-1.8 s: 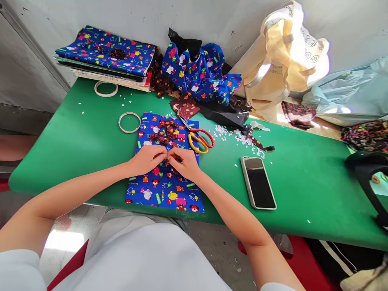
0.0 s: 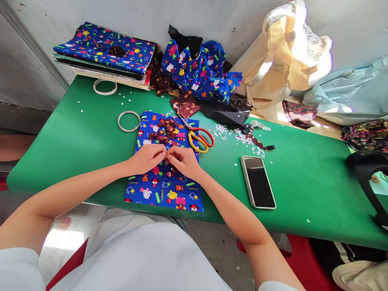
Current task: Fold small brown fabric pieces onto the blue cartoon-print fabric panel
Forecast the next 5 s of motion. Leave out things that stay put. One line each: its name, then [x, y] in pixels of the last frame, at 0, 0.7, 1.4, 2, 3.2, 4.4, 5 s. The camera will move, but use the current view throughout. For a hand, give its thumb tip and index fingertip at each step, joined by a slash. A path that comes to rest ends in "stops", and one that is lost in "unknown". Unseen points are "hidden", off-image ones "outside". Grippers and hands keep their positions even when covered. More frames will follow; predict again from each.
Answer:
left hand: [165, 154]/[163, 160] [166, 155]/[162, 159] [169, 156]/[168, 157] [167, 152]/[166, 152] [168, 152]/[166, 153] [167, 151]/[164, 153] [165, 152]/[166, 150]
right hand: [168, 156]/[168, 161] [171, 149]/[172, 153] [169, 151]/[170, 154] [173, 148]/[170, 153] [170, 152]/[170, 153] [169, 153]/[168, 154] [171, 148]/[173, 152]

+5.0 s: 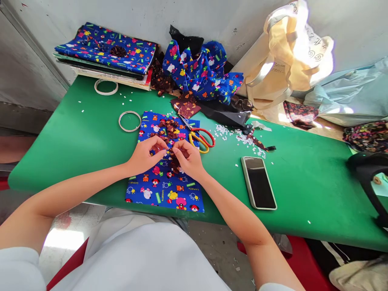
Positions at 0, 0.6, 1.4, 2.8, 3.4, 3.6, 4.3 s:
white tape roll: [130, 121] [130, 121] [130, 121] [146, 119] [156, 115] [157, 115] [159, 124]
red and yellow scissors: [196, 134] [196, 134] [196, 134] [198, 129] [186, 140] stops
small brown fabric piece: [170, 149] [169, 151] [179, 144] hidden hidden hidden hidden
left hand: [166, 152]/[167, 150] [167, 151]/[166, 154] [156, 135]/[156, 136] [146, 126]/[148, 118] [152, 129]/[155, 117] [151, 129]/[155, 113] [153, 137]/[163, 119]
right hand: [172, 149]/[173, 153] [169, 152]/[170, 155] [183, 142]/[179, 147] [197, 136]/[199, 131] [185, 144]/[192, 141] stops

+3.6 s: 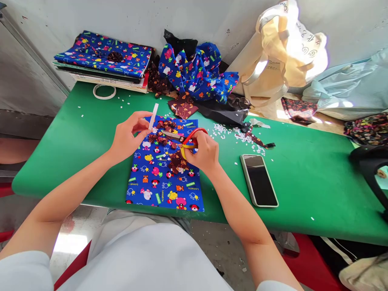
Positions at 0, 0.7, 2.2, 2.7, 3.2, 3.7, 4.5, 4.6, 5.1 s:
white tape roll: [153, 117] [156, 126] [156, 127] [156, 127] [156, 127] [154, 125] [134, 124] [131, 124] [133, 127]
red and yellow scissors: [183, 141] [183, 141] [181, 139] [181, 139] [181, 139] [183, 137] [191, 131] [192, 130] [194, 132]
left hand: [149, 131]/[152, 115] [151, 139]/[159, 121] [149, 141]/[161, 126] [148, 140]/[161, 126] [149, 139]/[161, 128] [147, 137]/[158, 129] [144, 130]/[147, 128] [149, 132]/[151, 134] [164, 155]/[165, 156]
right hand: [182, 145]/[189, 142] [182, 146]/[189, 142] [183, 145]/[185, 144] [182, 145]/[186, 144] [183, 146]/[186, 145] [185, 143]/[188, 142] [193, 139]/[191, 137] [192, 144]/[190, 144] [193, 150]/[193, 152]

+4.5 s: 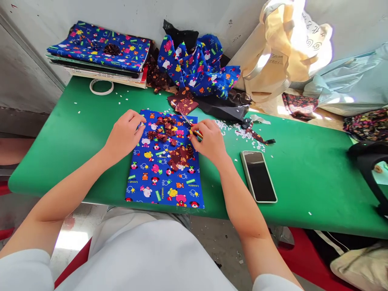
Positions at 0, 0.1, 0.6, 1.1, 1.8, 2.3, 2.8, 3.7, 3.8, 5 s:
left hand: [143, 127]/[146, 125] [148, 129]/[150, 130] [163, 152]/[165, 153] [168, 158]/[166, 156] [167, 154]/[164, 152] [166, 154]/[163, 153] [165, 153]/[163, 152] [165, 153]/[165, 154] [165, 153]/[165, 157] [166, 154]/[165, 159]
right hand: [193, 135]/[191, 133] [192, 141]/[190, 140] [193, 147]/[193, 149] [169, 160]/[170, 155] [167, 152]/[168, 153] [167, 153]/[168, 154] [167, 153]/[168, 156] [170, 155]/[171, 158] [170, 155]/[171, 159] [170, 153]/[168, 156]

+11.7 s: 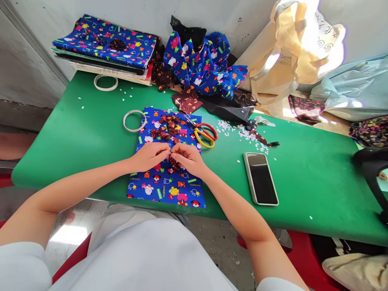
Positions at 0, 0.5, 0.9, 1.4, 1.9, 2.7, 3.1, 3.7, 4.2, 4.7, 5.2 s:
left hand: [169, 152]/[164, 159] [170, 151]/[170, 157] [170, 150]/[169, 155] [169, 152]/[169, 155] [168, 154]/[170, 153] [172, 156]/[171, 157] [172, 153]/[170, 153] [170, 148]/[167, 149] [169, 149]/[166, 151] [171, 153]/[168, 151] [169, 148]/[168, 145]
right hand: [170, 154]/[174, 158] [173, 146]/[174, 148] [172, 149]/[176, 146] [173, 149]/[175, 152] [229, 122]/[227, 123] [173, 147]/[173, 150] [173, 147]/[174, 150] [173, 148]/[171, 149] [173, 150]/[169, 152] [172, 152]/[172, 156] [175, 147]/[174, 150]

